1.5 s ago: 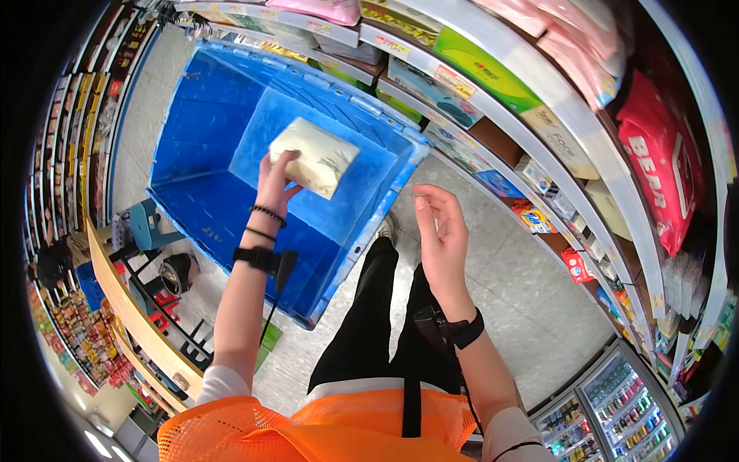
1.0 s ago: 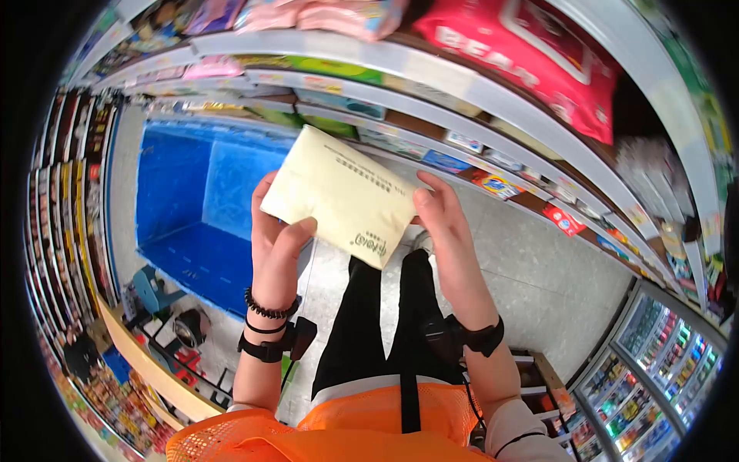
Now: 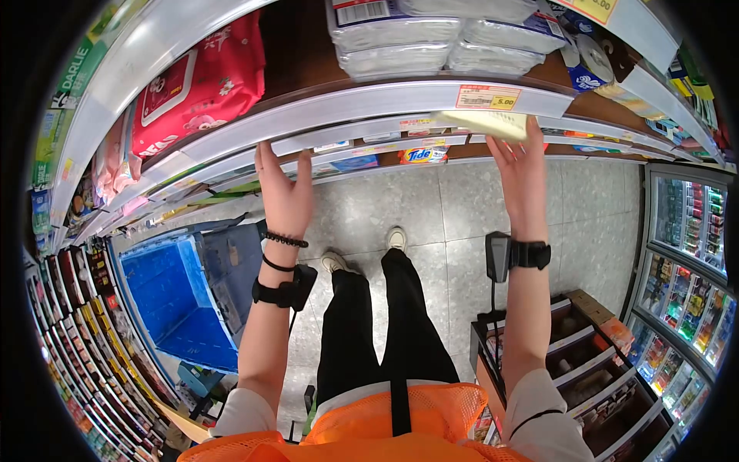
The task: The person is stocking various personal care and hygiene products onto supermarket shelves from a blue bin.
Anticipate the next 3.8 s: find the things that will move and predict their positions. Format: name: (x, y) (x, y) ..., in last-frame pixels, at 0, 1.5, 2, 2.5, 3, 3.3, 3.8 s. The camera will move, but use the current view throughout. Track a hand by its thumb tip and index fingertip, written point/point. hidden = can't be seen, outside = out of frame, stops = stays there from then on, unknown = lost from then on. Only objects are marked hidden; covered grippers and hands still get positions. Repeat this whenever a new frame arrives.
large blue plastic bin: (191, 295) (191, 295) (191, 295) (206, 324) (198, 331) (190, 332) (179, 332)
left hand: (303, 150)/(270, 131) (311, 259)/(268, 231) (285, 415)/(276, 401) (331, 446)/(334, 441) (314, 430)/(318, 424) (265, 428)/(269, 425) (230, 418)/(236, 415)
right hand: (536, 123)/(512, 119) (464, 172)/(483, 147) (280, 375)/(280, 358) (278, 385)/(265, 381) (229, 401)/(226, 385) (203, 392)/(202, 377) (168, 373)/(167, 354)

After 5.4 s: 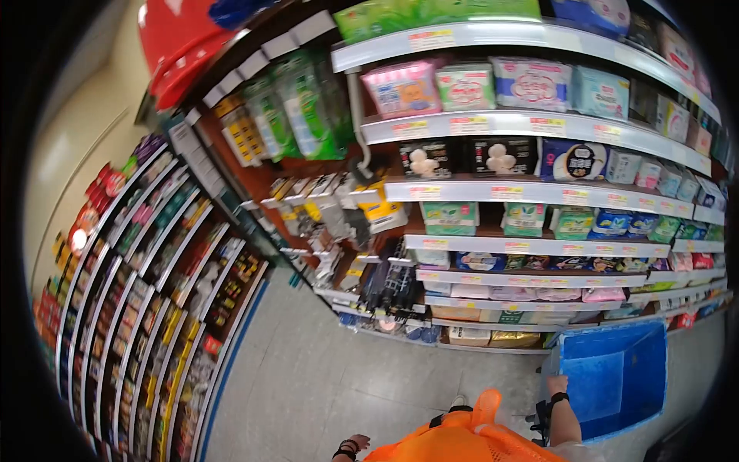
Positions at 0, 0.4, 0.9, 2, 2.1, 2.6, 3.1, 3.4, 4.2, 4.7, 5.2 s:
small black cotton-print pad pack: (425, 159) (425, 159) (415, 158) (492, 295) (509, 297) (583, 338) (560, 357) (557, 354) (558, 360) stops
larger black cotton-print pad pack: (502, 156) (502, 156) (502, 156) (502, 156) (502, 156) (502, 156) (502, 156) (502, 156) (502, 156) (493, 161) (528, 203)
left hand: (370, 434)/(371, 437) (383, 242)/(380, 235) (419, 163)/(389, 139) (481, 291)/(487, 275) (501, 295)/(504, 279) (577, 336)/(575, 324) (569, 353)/(571, 344) (569, 354)/(571, 345) (519, 191)/(508, 185) (491, 165)/(460, 141) (515, 213)/(503, 193)
right hand: (549, 379)/(563, 379) (549, 398)/(561, 402) (541, 396)/(553, 400) (508, 295)/(515, 300) (525, 295)/(522, 304) (598, 331)/(594, 340) (569, 351)/(562, 357) (560, 352)/(555, 357) (580, 355)/(577, 357) (589, 329)/(586, 332) (584, 286)/(582, 281)

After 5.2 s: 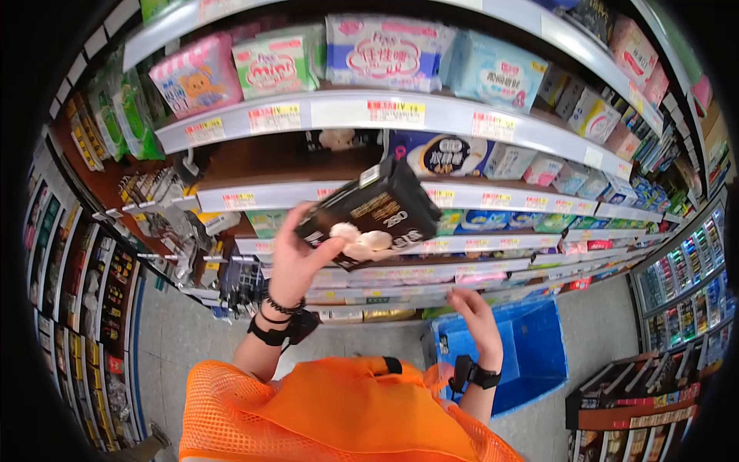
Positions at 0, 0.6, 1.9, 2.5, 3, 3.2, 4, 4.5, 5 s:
larger black cotton-print pad pack: (369, 216) (462, 293) (462, 330) stops
navy overnight pad pack: (440, 155) (440, 155) (440, 155) (440, 155) (441, 153) (441, 155) (487, 289) (473, 336) (489, 327)
left hand: (341, 240)/(327, 208) (455, 305)/(451, 289) (445, 344)/(457, 335) (468, 269)/(470, 258) (433, 159)/(382, 120) (425, 173)/(397, 128) (478, 292)/(481, 291) (477, 331)/(470, 338) (471, 319)/(467, 326)
right hand: (456, 300)/(454, 291) (478, 306)/(479, 297) (458, 329)/(460, 327) (502, 312)/(495, 312) (483, 254)/(472, 252) (473, 241)/(463, 236) (509, 291)/(504, 291) (487, 334)/(479, 336) (497, 323)/(495, 326)

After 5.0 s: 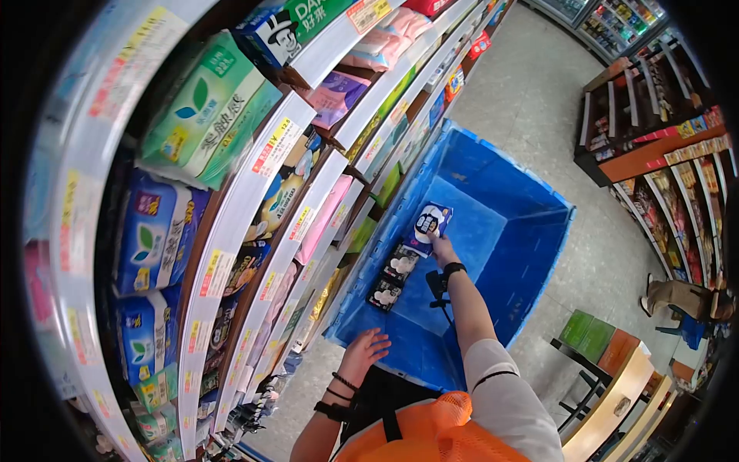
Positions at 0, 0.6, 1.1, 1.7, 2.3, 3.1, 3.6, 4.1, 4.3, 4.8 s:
white ABC pad pack: hidden hidden hidden (93, 409) (245, 452) (439, 282) (452, 195) (440, 188) stops
left hand: (370, 332)/(379, 331) (363, 342)/(374, 337) outside unknown
right hand: (427, 231)/(430, 230) (417, 250)/(420, 257) (424, 313)/(422, 309) (417, 326)/(413, 314) (328, 455)/(315, 415) (446, 278)/(443, 279) (455, 194)/(461, 200) (434, 212)/(447, 211) (418, 273)/(425, 272) (406, 327)/(408, 325)

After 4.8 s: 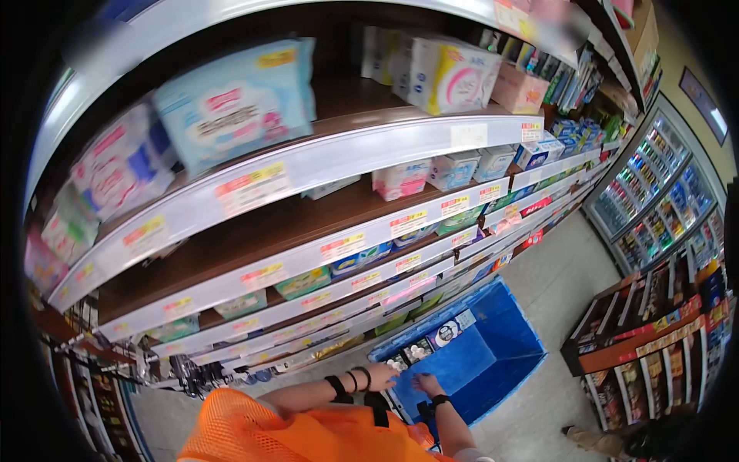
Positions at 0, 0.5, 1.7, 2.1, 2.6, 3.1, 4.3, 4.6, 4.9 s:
small pink ABC liner pack: (402, 178) (406, 181) (446, 314) (436, 356) (413, 369) (399, 372) stops
small light blue liner pack: (454, 169) (454, 169) (454, 169) (454, 169) hidden hidden (459, 162) (457, 157) (472, 185)
left hand: (395, 385)/(398, 377) (410, 230)/(405, 199) (447, 325)/(437, 300) (413, 365)/(416, 350) (406, 370)/(411, 367) (406, 373)/(410, 367) (465, 184)/(449, 144) (457, 179)/(451, 139) (454, 207)/(483, 190)
right hand: (414, 374)/(413, 376) (425, 360)/(421, 360) (465, 325)/(456, 314) (443, 352)/(442, 358) (414, 366)/(416, 373) (394, 381)/(399, 378) (454, 349)/(448, 348) (460, 357)/(454, 355) (461, 352)/(455, 351)

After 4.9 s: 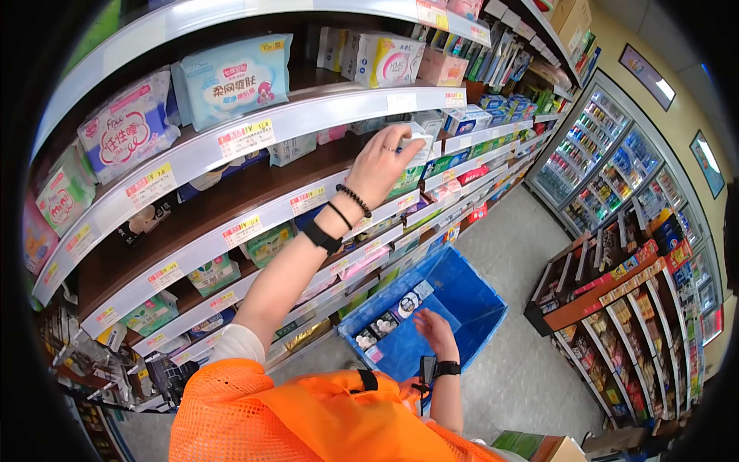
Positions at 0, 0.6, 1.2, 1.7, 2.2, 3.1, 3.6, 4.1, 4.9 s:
small light blue liner pack: (412, 144) (405, 290) (399, 342) (390, 352) (386, 339) stops
small white-blue liner pack: (431, 122) (431, 122) (431, 122) (431, 122) (431, 122) (431, 122) (431, 119) (460, 166) (417, 285)
left hand: (399, 162)/(421, 142) (404, 291)/(392, 280) (373, 352)/(370, 345) (376, 352)/(373, 344) (375, 355)/(372, 347) (451, 155)/(446, 131) (432, 129)/(426, 107) (447, 188)/(463, 169) (411, 287)/(405, 278)
right hand: (427, 309)/(420, 311) (419, 297)/(413, 291) (402, 337)/(406, 343) (391, 346)/(394, 351) (379, 339)/(388, 345) (412, 351)/(408, 356) (424, 348)/(419, 351) (430, 304)/(425, 303) (423, 294)/(421, 290)

